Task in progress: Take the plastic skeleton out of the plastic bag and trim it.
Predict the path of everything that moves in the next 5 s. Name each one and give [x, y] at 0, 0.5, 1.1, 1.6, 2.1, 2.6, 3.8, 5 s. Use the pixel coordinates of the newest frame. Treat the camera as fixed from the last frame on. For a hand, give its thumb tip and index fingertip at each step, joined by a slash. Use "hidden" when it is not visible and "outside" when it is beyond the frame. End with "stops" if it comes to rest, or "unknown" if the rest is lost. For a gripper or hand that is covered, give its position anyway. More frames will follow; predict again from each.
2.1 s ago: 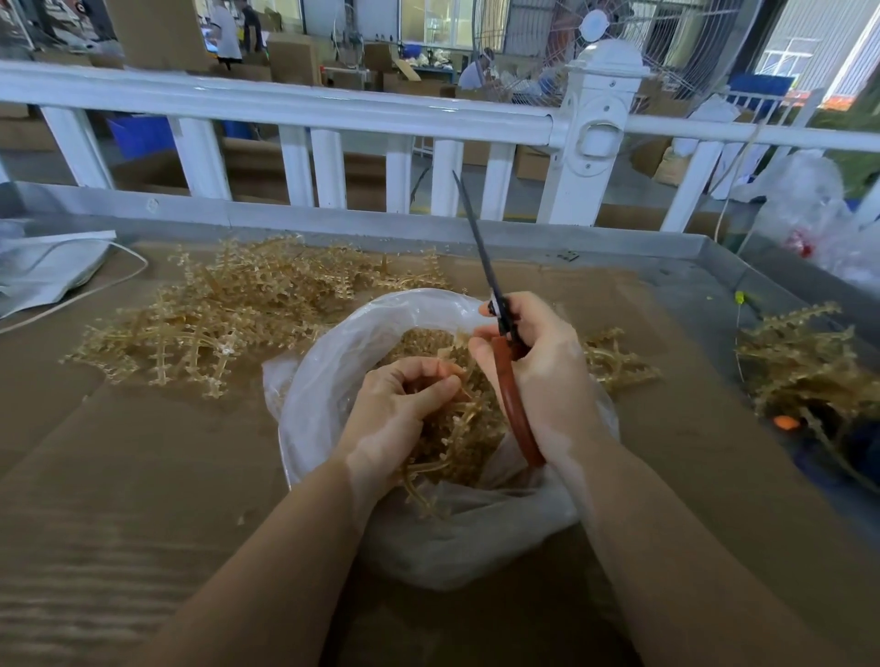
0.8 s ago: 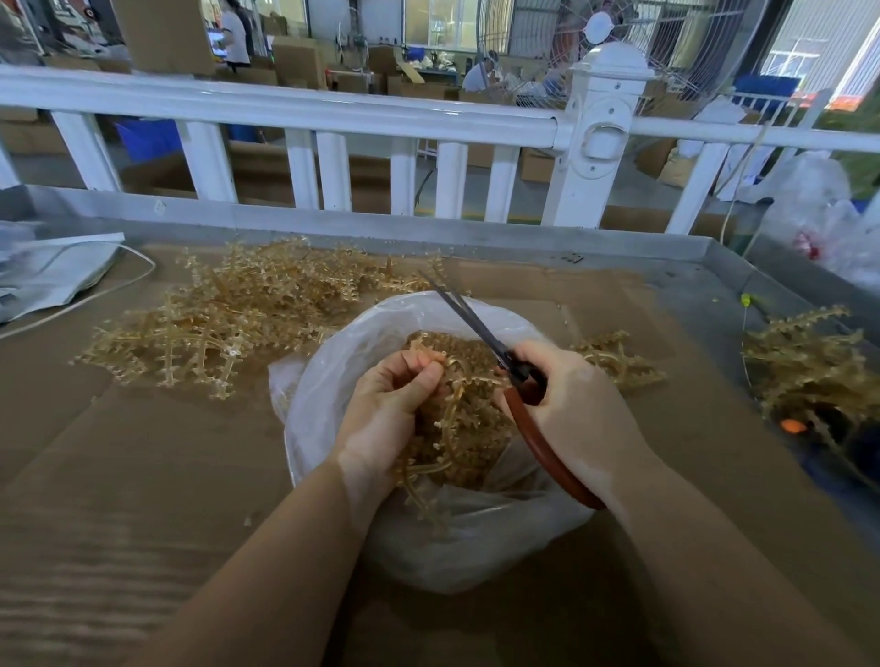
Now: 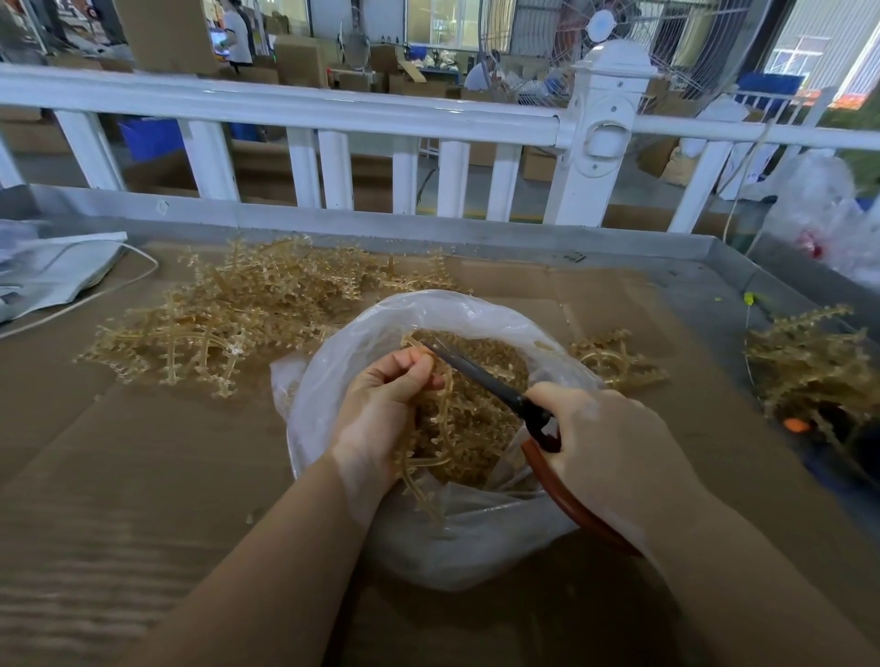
red-handled scissors: [533, 415] [535, 419] [537, 421] [521, 349] [559, 319] [614, 291] [538, 345] [518, 361]
golden plastic skeleton sprig: [437, 419] [438, 417] [443, 417] [454, 402] [481, 356] [515, 310] [476, 351] [466, 356]
left hand: [433, 358]/[437, 365] [436, 362]/[443, 362] [440, 366]/[444, 366] [435, 357]/[443, 328] [431, 325]/[453, 304] [469, 356]/[487, 336] [442, 369]/[423, 354] [473, 377]/[410, 354]
right hand: [511, 419]/[523, 412] [509, 431]/[518, 420] [500, 426]/[511, 407] [468, 367]/[488, 355] [506, 349]/[525, 319] [550, 316]/[565, 281] [499, 378]/[512, 340] [501, 390]/[519, 342]

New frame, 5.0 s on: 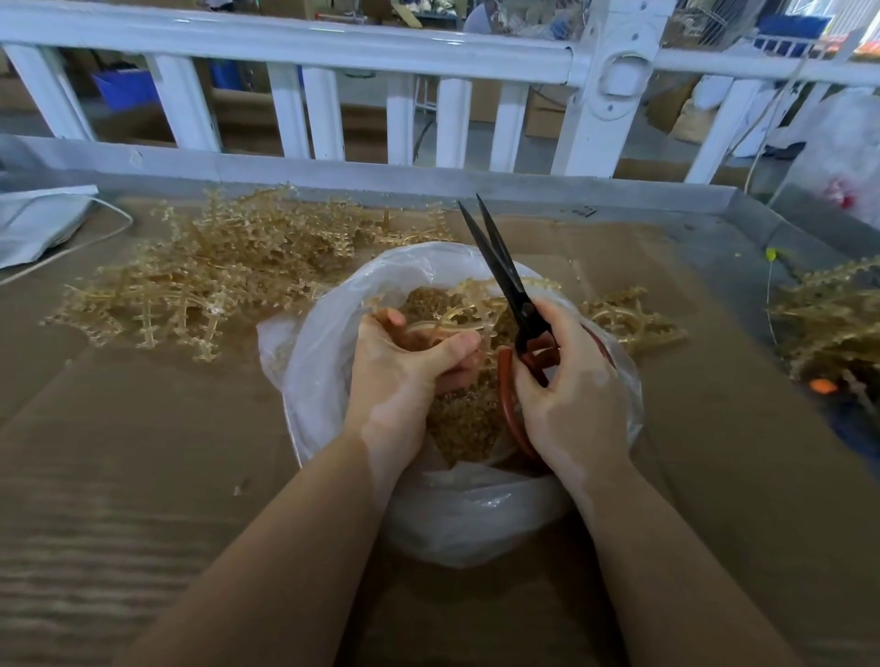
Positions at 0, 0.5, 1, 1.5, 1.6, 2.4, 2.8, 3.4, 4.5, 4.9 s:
red-handled scissors: [528, 319] [529, 317] [538, 316] [529, 300] [540, 294] [570, 300] [567, 328] [566, 342] [589, 343] [559, 375]
golden plastic skeleton sprig: [470, 314] [467, 312] [476, 311] [476, 328] [477, 325] [470, 300] [466, 284] [466, 290] [429, 238] [439, 255]
left hand: [478, 337]/[409, 312] [484, 350]/[412, 312] [486, 359]/[417, 318] [467, 312]/[468, 315] [454, 290]/[474, 310] [468, 326]/[450, 253] [468, 316]/[466, 294] [441, 304]/[452, 275] [438, 278]/[415, 256] [448, 298]/[430, 281]
right hand: [509, 351]/[529, 298] [507, 348]/[526, 296] [509, 343]/[531, 290] [505, 341]/[509, 281] [513, 337]/[513, 277] [536, 309]/[539, 295] [538, 342]/[534, 337] [537, 347]/[532, 359] [554, 339]/[551, 365] [522, 391]/[537, 404]

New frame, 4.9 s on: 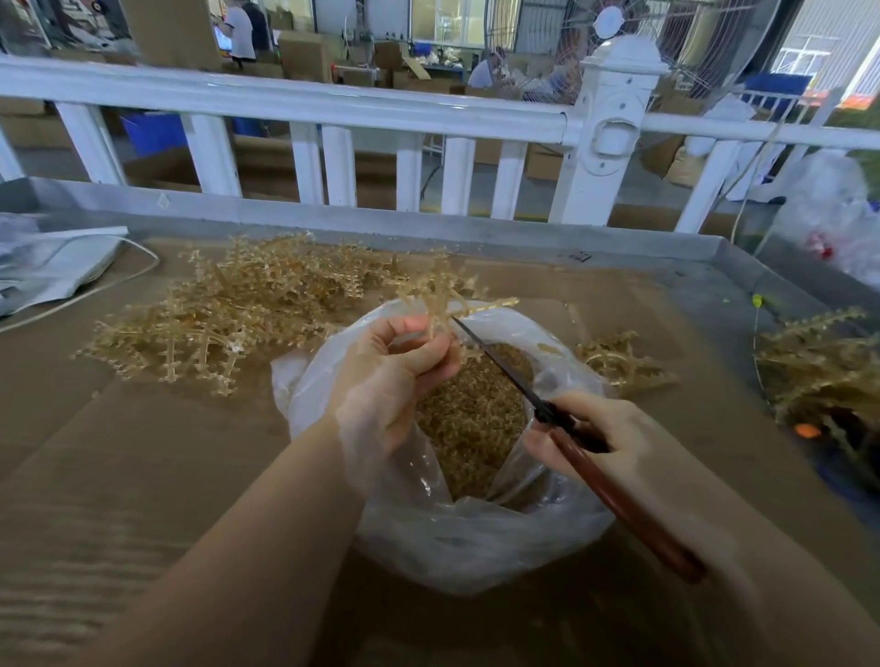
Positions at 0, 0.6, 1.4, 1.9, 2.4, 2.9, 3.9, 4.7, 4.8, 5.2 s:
red-handled scissors: [551, 417] [532, 417] [515, 420] [513, 419] [513, 419] [503, 404] [508, 404] [582, 398] [591, 397] [550, 324]
golden plastic skeleton sprig: [443, 303] [440, 312] [446, 333] [448, 333] [448, 333] [454, 340] [457, 343] [455, 344] [465, 346] [469, 348]
left hand: [450, 342]/[434, 326] [450, 349]/[441, 338] [448, 367]/[442, 355] [453, 359]/[446, 358] [451, 363]/[446, 357] [457, 374]/[456, 369] [463, 383]/[462, 373] [450, 364]/[441, 360] [454, 368]/[447, 363] [480, 388]/[475, 385]
right hand: [517, 431]/[532, 444] [494, 430]/[512, 435] [482, 429]/[496, 424] [489, 423]/[496, 419] [483, 422]/[497, 422] [461, 416]/[495, 415] [466, 418]/[498, 417] unknown

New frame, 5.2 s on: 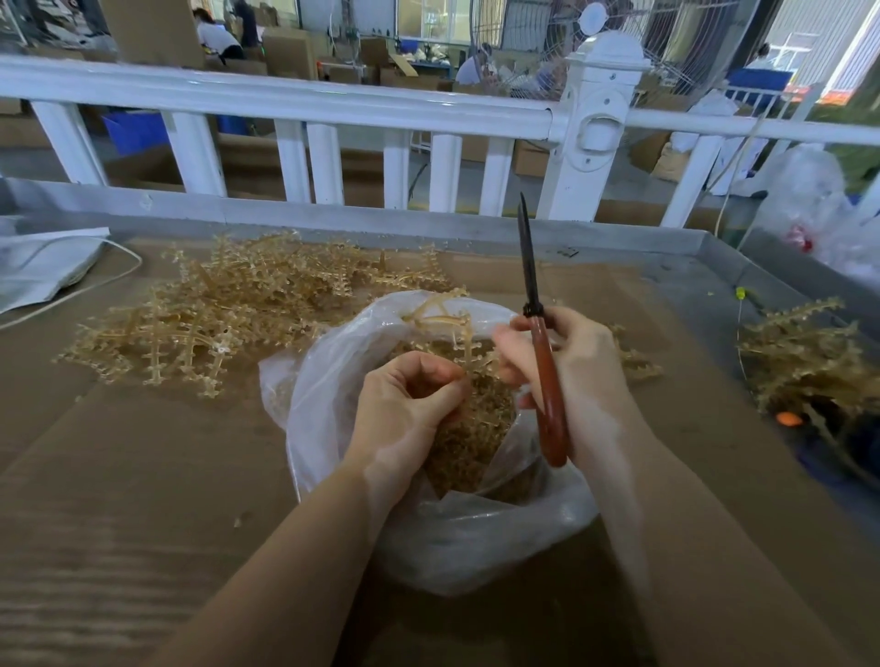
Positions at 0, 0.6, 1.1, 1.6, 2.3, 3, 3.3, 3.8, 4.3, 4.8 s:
red-handled scissors: [536, 319] [526, 337] [509, 344] [493, 367] [483, 381] [514, 369] [522, 371] [472, 420] [506, 408] [502, 415]
golden plastic skeleton sprig: [457, 344] [454, 352] [444, 351] [436, 347] [433, 349] [443, 350] [436, 344] [434, 329] [437, 338] [429, 338]
left hand: [469, 383]/[464, 381] [468, 375]/[468, 366] [456, 372]/[454, 369] [445, 362]/[444, 365] [435, 357]/[436, 362] [445, 374]/[453, 360] [439, 363]/[437, 355] [431, 349]/[430, 340] [436, 356]/[442, 349] [427, 349]/[434, 341]
right hand: [487, 324]/[501, 326] [482, 350]/[495, 341] [484, 359]/[488, 360] [474, 367]/[480, 363] [441, 383]/[458, 381] [464, 383]/[484, 378] [477, 379]/[500, 381] [425, 437]/[455, 417] [459, 412]/[491, 423] [459, 419]/[487, 421]

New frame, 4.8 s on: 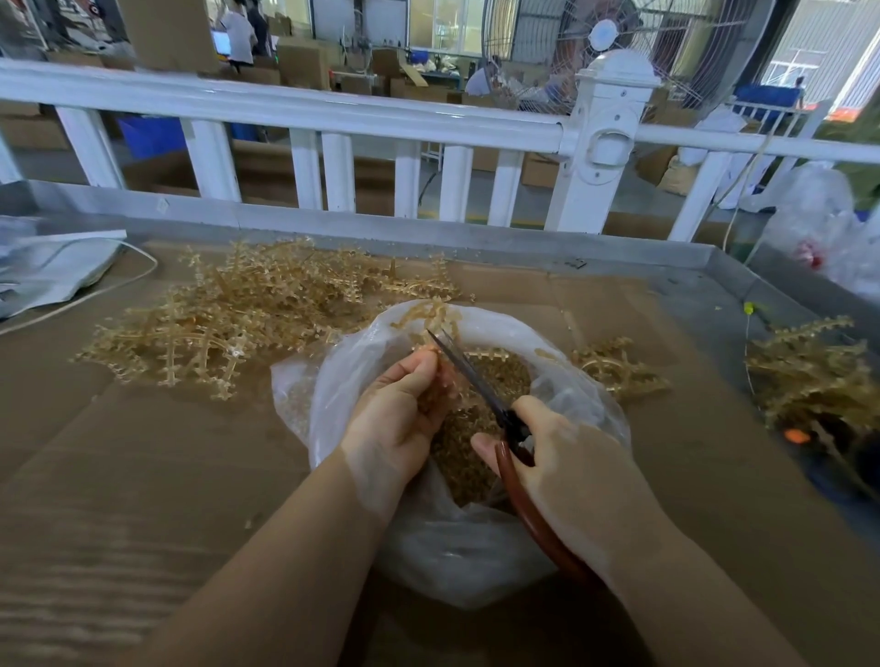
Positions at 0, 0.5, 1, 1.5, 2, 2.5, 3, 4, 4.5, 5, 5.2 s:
red-handled scissors: [512, 425] [515, 431] [506, 432] [497, 431] [494, 432] [491, 431] [519, 417] [545, 409] [572, 396] [536, 314] [552, 297]
golden plastic skeleton sprig: [440, 347] [440, 348] [437, 349] [435, 351] [434, 351] [436, 349] [449, 352] [463, 353] [441, 334] [468, 324] [475, 315]
left hand: [437, 358]/[444, 350] [439, 360]/[448, 344] [438, 353]/[450, 346] [434, 359]/[448, 354] [436, 362]/[445, 353] [435, 364]/[444, 355] [438, 362]/[441, 358] [473, 389]/[466, 368] [423, 337]/[420, 331] [483, 346]/[476, 340] [484, 343]/[448, 334]
right hand: [470, 428]/[497, 431] [469, 429]/[498, 417] [463, 427]/[494, 420] [456, 419]/[483, 411] [457, 415]/[485, 426] [466, 409]/[489, 425] [472, 419]/[511, 437] [529, 420]/[511, 416] [557, 427]/[539, 413] [490, 333]/[502, 316] [513, 320]/[520, 293]

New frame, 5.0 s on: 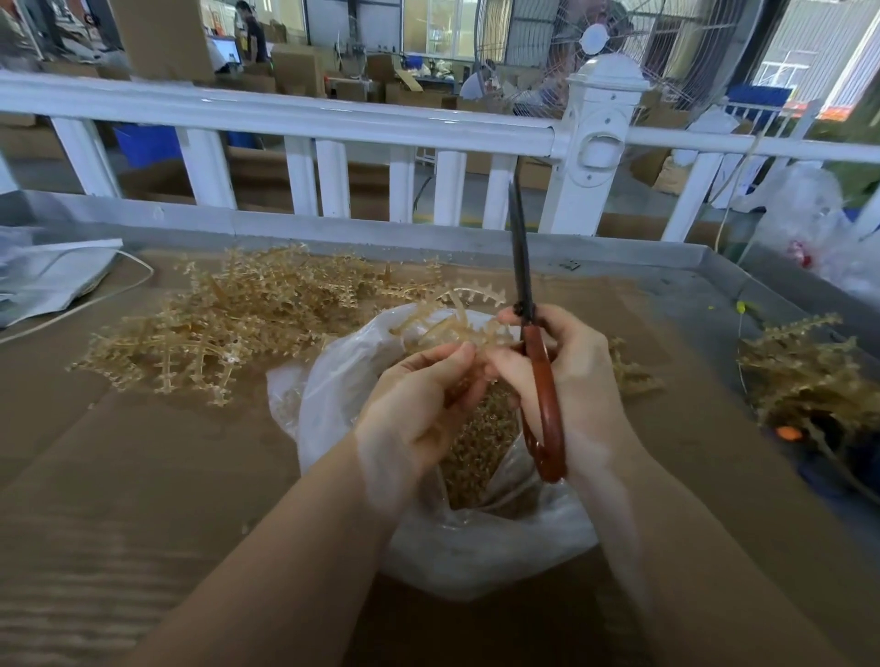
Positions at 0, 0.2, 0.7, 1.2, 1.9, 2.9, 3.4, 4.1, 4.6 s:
red-handled scissors: [527, 316] [542, 300] [528, 294] [524, 326] [513, 350] [500, 416] [493, 427] [489, 423] [488, 422]
golden plastic skeleton sprig: [461, 327] [467, 318] [481, 339] [466, 350] [446, 357] [438, 361] [444, 364] stops
left hand: [476, 349]/[469, 343] [477, 346]/[441, 337] [493, 323]/[528, 309] [471, 351]/[485, 360] [451, 362]/[459, 367] [436, 362]/[443, 362] [432, 369]/[444, 361] [437, 368]/[450, 359] [442, 371]/[451, 364]
right hand: [482, 336]/[493, 319] [505, 322]/[510, 296] [501, 329]/[496, 301] [492, 358]/[495, 326] [477, 385]/[482, 351] [479, 416]/[483, 409] [475, 430]/[489, 427] [461, 414]/[481, 422] [463, 414]/[479, 423]

